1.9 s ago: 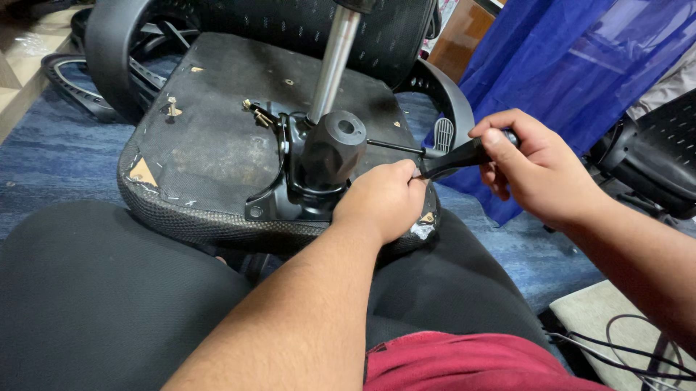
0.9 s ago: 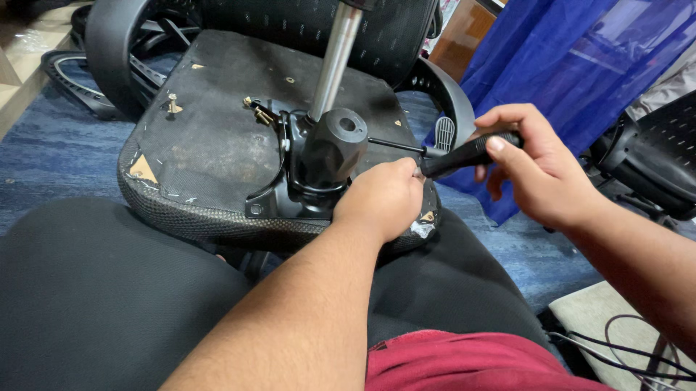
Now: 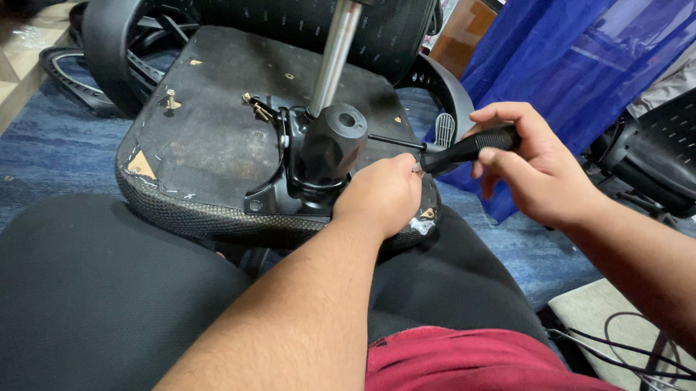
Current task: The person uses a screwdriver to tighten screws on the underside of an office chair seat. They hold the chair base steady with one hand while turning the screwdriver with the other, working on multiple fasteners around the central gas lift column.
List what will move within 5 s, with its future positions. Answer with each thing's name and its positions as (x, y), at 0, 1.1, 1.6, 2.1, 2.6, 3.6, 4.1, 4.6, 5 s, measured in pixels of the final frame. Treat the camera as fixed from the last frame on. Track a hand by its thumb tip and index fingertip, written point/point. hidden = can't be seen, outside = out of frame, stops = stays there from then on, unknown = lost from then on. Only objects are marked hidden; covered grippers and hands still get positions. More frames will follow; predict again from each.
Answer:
right hand: (493, 153)/(483, 124) (504, 121)/(471, 129) (487, 148)/(476, 125) (495, 145)/(484, 124) (494, 153)/(482, 126) (494, 129)/(470, 133) (487, 144)/(478, 125) (493, 147)/(484, 123) (487, 146)/(478, 124)

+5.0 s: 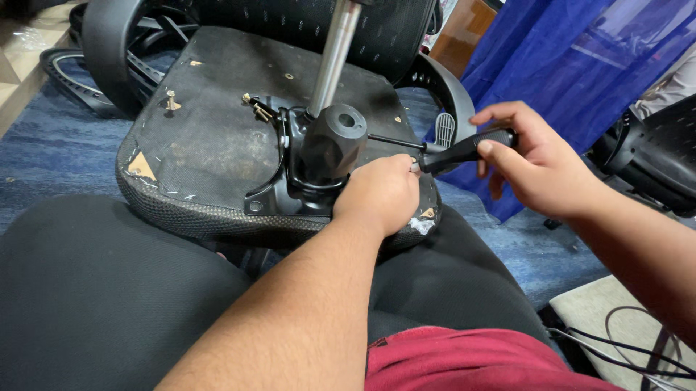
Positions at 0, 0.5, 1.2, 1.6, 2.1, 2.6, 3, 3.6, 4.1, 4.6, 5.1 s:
right hand: (487, 147)/(478, 125) (490, 157)/(480, 121) (480, 146)/(466, 140) (483, 140)/(461, 139) (481, 142)/(462, 137) (483, 142)/(469, 133) (483, 134)/(468, 135) (491, 149)/(482, 118) (491, 151)/(484, 117) (487, 157)/(473, 130) (493, 154)/(480, 128)

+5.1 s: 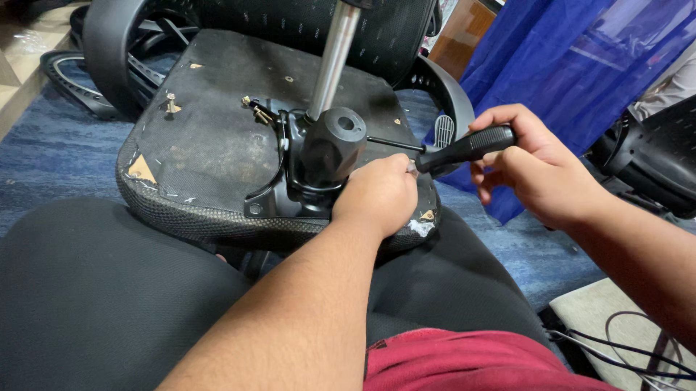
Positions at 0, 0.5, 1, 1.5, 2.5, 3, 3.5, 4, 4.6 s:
right hand: (493, 155)/(479, 128) (485, 155)/(478, 129) (496, 143)/(482, 128) (492, 141)/(476, 131) (481, 141)/(465, 131) (485, 156)/(473, 135) (490, 155)/(478, 128) (492, 145)/(472, 134) (488, 131)/(462, 141)

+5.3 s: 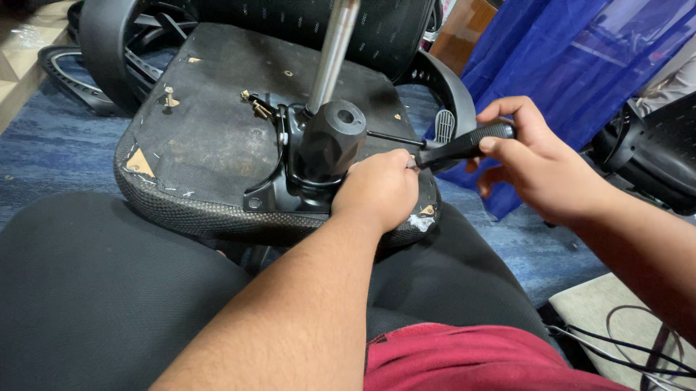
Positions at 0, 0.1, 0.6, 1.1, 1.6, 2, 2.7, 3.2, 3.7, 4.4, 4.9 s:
right hand: (494, 141)/(485, 124) (496, 142)/(482, 123) (490, 149)/(483, 124) (486, 157)/(480, 128) (490, 143)/(482, 122) (488, 143)/(477, 124) (491, 144)/(476, 128) (488, 120)/(463, 122) (488, 133)/(466, 135) (492, 155)/(481, 128) (492, 137)/(472, 139)

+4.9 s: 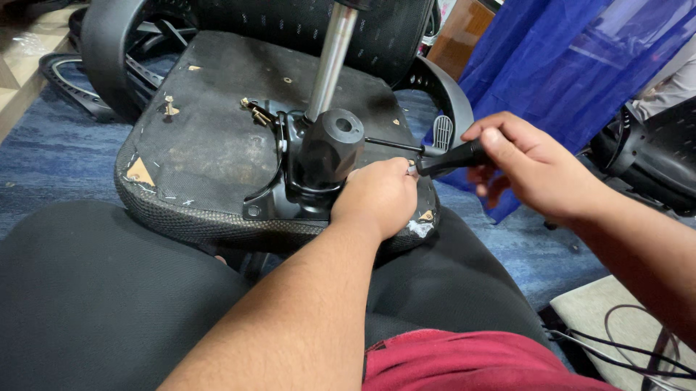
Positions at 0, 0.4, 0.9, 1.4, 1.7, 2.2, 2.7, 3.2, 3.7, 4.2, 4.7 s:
right hand: (490, 140)/(470, 142) (490, 157)/(478, 131) (488, 148)/(477, 132) (486, 131)/(462, 135) (485, 156)/(471, 131) (489, 145)/(475, 132) (488, 130)/(461, 137) (478, 139)/(458, 140) (483, 152)/(470, 129) (490, 152)/(477, 129) (488, 154)/(471, 138)

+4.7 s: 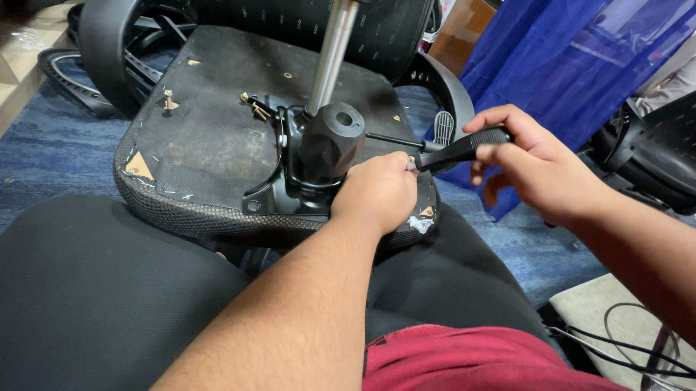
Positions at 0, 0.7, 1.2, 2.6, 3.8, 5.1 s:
right hand: (490, 150)/(472, 134) (492, 140)/(475, 124) (492, 144)/(476, 130) (485, 155)/(477, 130) (484, 134)/(461, 137) (482, 138)/(467, 136)

